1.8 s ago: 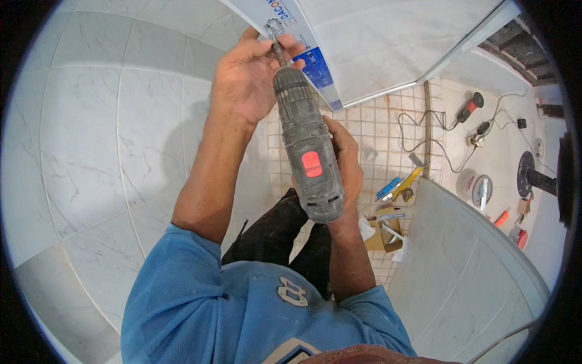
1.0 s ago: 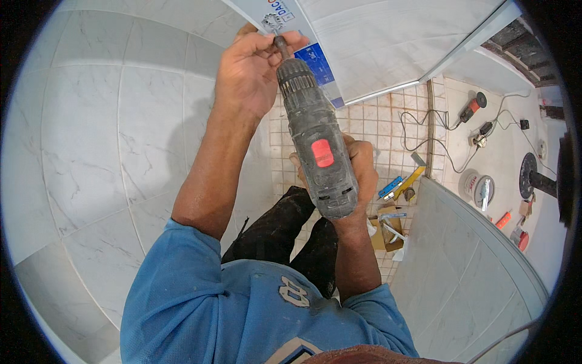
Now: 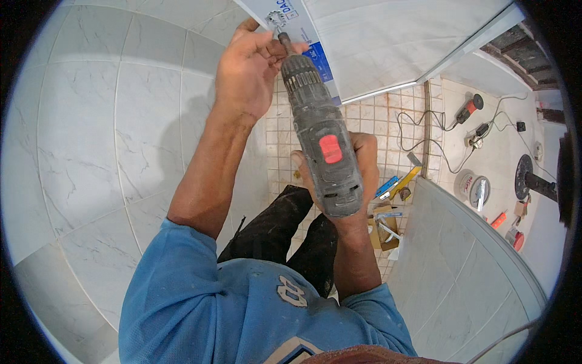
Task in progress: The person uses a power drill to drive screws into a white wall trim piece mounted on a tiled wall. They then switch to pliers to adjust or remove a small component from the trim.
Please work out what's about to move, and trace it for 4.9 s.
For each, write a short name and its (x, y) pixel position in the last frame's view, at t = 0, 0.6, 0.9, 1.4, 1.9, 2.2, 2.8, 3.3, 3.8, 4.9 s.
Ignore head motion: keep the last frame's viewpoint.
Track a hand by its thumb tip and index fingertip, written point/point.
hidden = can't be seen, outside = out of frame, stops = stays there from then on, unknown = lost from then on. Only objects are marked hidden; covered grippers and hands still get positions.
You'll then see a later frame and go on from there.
gray cordless drill with red switch: (324, 134) (327, 137) (318, 140) (322, 134) (322, 128) (313, 131) (310, 143) (314, 144) (322, 139) (322, 131)
left hand: (270, 36)/(277, 22) (301, 41)/(268, 12) (303, 41)/(267, 16) (299, 39)/(268, 14) (275, 44)/(261, 16) (267, 32)/(276, 25) (270, 37)/(278, 35) (273, 38)/(289, 34) (278, 34)/(286, 27) (271, 21)/(296, 19)
right hand: (295, 159)/(336, 134) (300, 154)/(331, 101) (292, 154)/(328, 103) (289, 152)/(337, 104) (289, 153)/(333, 97) (292, 149)/(333, 96) (294, 162)/(328, 125) (292, 168)/(330, 129) (296, 165)/(338, 121) (296, 154)/(338, 111)

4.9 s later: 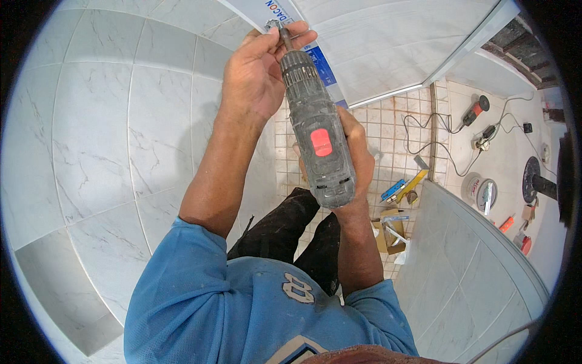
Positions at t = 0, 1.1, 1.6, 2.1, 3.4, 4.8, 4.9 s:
left hand: (270, 27)/(294, 25) (305, 41)/(279, 19) (307, 45)/(279, 22) (305, 44)/(278, 21) (272, 32)/(282, 31) (271, 26)/(280, 28) (270, 26)/(281, 28)
right hand: (295, 149)/(333, 108) (294, 147)/(329, 99) (298, 149)/(334, 98) (295, 149)/(349, 102) (300, 150)/(337, 103) (294, 152)/(335, 146) (294, 153)/(336, 146)

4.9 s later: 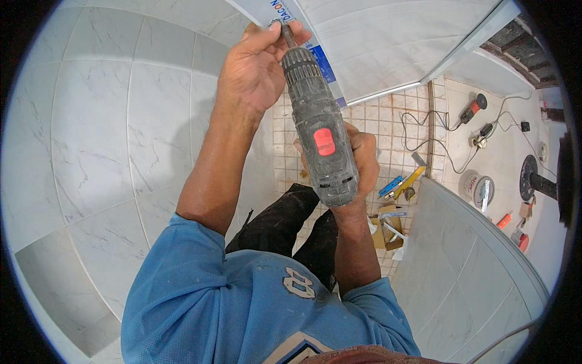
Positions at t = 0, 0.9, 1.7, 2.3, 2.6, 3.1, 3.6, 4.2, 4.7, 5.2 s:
gray cordless drill with red switch: (320, 126) (334, 119) (317, 119) (317, 117) (317, 124) (306, 138) (312, 137) (314, 131) (315, 128) (322, 127)
left hand: (272, 24)/(282, 27) (294, 41)/(271, 7) (295, 41)/(272, 15) (272, 40)/(271, 22) (268, 23)/(283, 23) (276, 35)/(280, 30) (281, 35)/(281, 30) (279, 32)/(282, 28) (279, 34)/(280, 26) (290, 45)/(268, 13)
right hand: (295, 149)/(336, 143) (316, 140)/(346, 72) (306, 146)/(337, 73) (299, 139)/(338, 77) (297, 143)/(336, 84) (295, 158)/(324, 115) (294, 159)/(307, 137) (298, 159)/(322, 137) (308, 152)/(332, 121) (310, 146)/(334, 86)

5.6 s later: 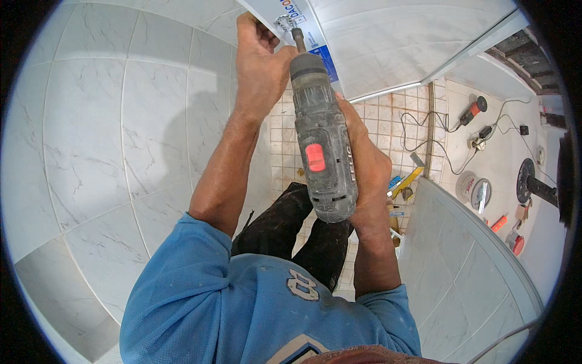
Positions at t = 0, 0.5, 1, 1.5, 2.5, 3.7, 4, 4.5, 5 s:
gray cordless drill with red switch: (320, 138) (328, 132) (331, 125) (327, 129) (311, 138) (322, 150) (323, 162) (344, 161) (337, 143)
left hand: (297, 47)/(273, 14) (298, 44)/(272, 15) (282, 47)/(265, 20) (285, 22)/(288, 23) (283, 27)/(293, 29) (279, 38)/(283, 31) (273, 58)/(277, 45) (287, 56)/(293, 44) (293, 41)/(273, 14)
right hand: (311, 156)/(341, 95) (316, 153)/(348, 87) (319, 146)/(367, 101) (311, 147)/(351, 95) (301, 160)/(318, 127) (300, 168)/(333, 144) (304, 178)/(336, 165) (303, 188)/(333, 149) (306, 169)/(334, 128)

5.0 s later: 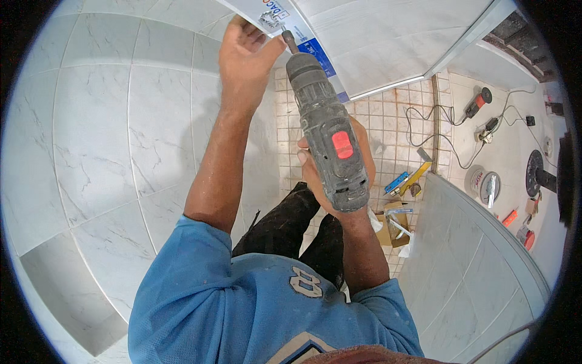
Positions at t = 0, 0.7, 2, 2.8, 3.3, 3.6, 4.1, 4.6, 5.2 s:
gray cordless drill with red switch: (330, 132) (327, 123) (327, 125) (328, 128) (328, 114) (335, 109) (330, 113) (316, 129) (318, 126)
left hand: (281, 37)/(262, 14) (288, 26)/(275, 17) (288, 26)/(277, 17) (306, 37)/(274, 17) (302, 32)/(271, 14) (289, 31)/(267, 14) (271, 24)/(275, 23) (270, 29)/(276, 30) (275, 31)/(277, 21)
right hand: (301, 159)/(326, 117) (301, 152)/(325, 107) (300, 153)/(326, 105) (304, 147)/(333, 101) (308, 138)/(335, 85) (317, 133)/(360, 87) (318, 136)/(349, 82) (308, 143)/(338, 103) (301, 148)/(331, 136)

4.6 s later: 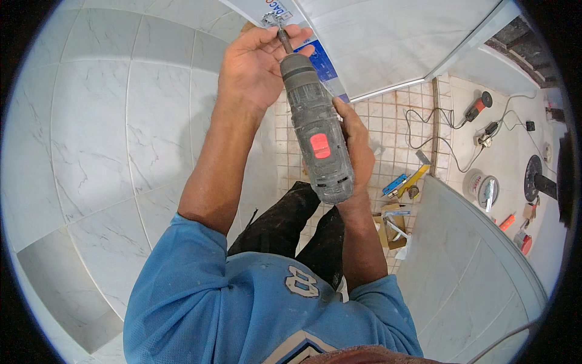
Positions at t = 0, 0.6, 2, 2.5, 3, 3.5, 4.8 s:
left hand: (272, 28)/(277, 29) (276, 30)/(278, 20) (291, 38)/(265, 7) (295, 38)/(263, 10) (285, 40)/(265, 10) (279, 44)/(264, 13) (279, 30)/(279, 28)
right hand: (307, 144)/(338, 104) (300, 149)/(330, 137) (298, 138)/(329, 86) (299, 135)/(331, 82) (293, 138)/(334, 86) (299, 135)/(334, 89) (294, 143)/(308, 117)

